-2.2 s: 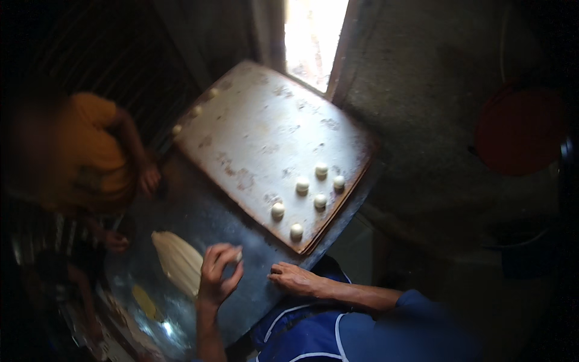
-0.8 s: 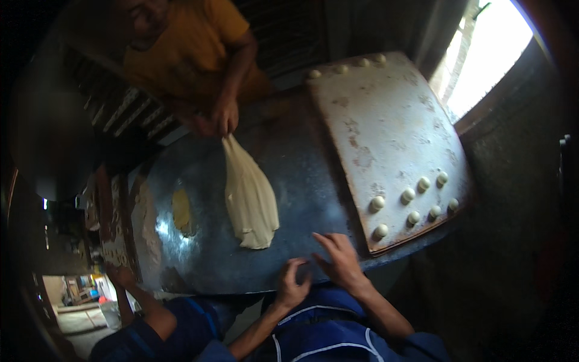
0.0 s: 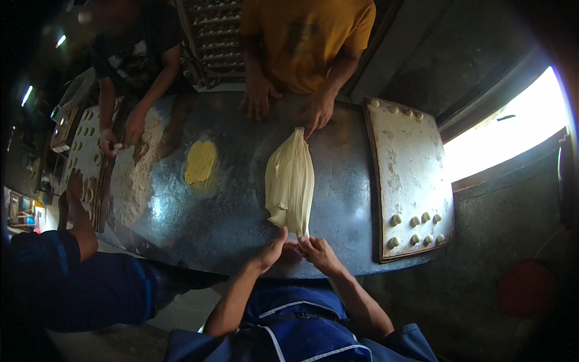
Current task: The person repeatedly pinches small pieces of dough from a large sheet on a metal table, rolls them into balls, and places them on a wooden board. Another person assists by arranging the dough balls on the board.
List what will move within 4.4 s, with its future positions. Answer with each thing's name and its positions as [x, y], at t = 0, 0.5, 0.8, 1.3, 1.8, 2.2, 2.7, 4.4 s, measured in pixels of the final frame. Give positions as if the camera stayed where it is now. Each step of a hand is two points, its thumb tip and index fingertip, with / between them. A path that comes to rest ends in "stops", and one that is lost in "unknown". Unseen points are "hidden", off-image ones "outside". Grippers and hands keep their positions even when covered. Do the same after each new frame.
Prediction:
small dough ball: hidden [287, 238] [273, 239] [251, 241] [242, 240] [235, 239] [226, 237] [448, 219]
left hand: [290, 230]/[303, 247] [297, 241]/[300, 245] [277, 263]/[272, 266] [261, 239]/[251, 235] [237, 216]/[231, 216] [244, 216]/[238, 215] [232, 230]/[227, 230] [275, 232]/[268, 220]
right hand: [301, 238]/[298, 246] [282, 237]/[278, 235] [293, 234]/[292, 233] [314, 259]/[317, 253] [322, 232]/[330, 229] [303, 237]/[313, 233] [323, 254]/[327, 249] [333, 263]/[338, 249]

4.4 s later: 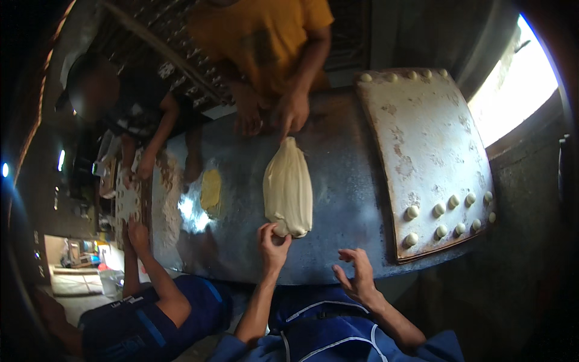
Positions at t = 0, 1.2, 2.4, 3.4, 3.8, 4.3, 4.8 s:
small dough ball: hidden hidden hidden [327, 196] [402, 144] stops
left hand: [288, 234]/[278, 224] [296, 278]/[294, 277] [278, 241]/[271, 240] [323, 206]/[332, 199] [399, 155]/[402, 122] [296, 231]/[291, 222] [308, 221]/[314, 230]
right hand: [337, 265]/[343, 249] [274, 250]/[276, 250] [333, 245]/[337, 240] [349, 253]/[348, 244] [400, 188]/[436, 161] [328, 249]/[330, 241] [301, 248]/[308, 252]

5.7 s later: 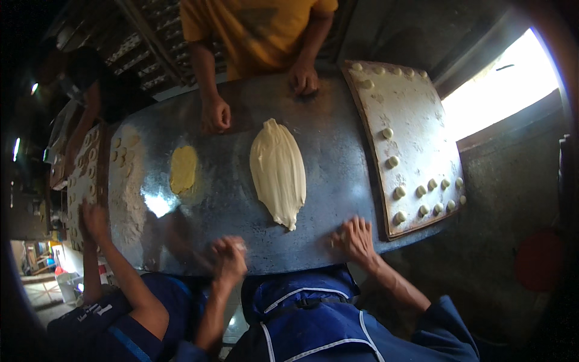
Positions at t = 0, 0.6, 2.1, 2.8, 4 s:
small dough ball: [241, 246] hidden [396, 153] [409, 137] [409, 137]
small dough ball: hidden hidden [365, 224] [415, 161] [415, 161]
left hand: [243, 249]/[240, 243] [275, 231]/[268, 231] [392, 158]/[406, 146] [312, 258]/[311, 252] [293, 220]/[300, 226]
right hand: [334, 233]/[339, 224] [307, 239]/[315, 233] [365, 222]/[368, 210] [317, 218]/[320, 194] [289, 312]/[274, 302]

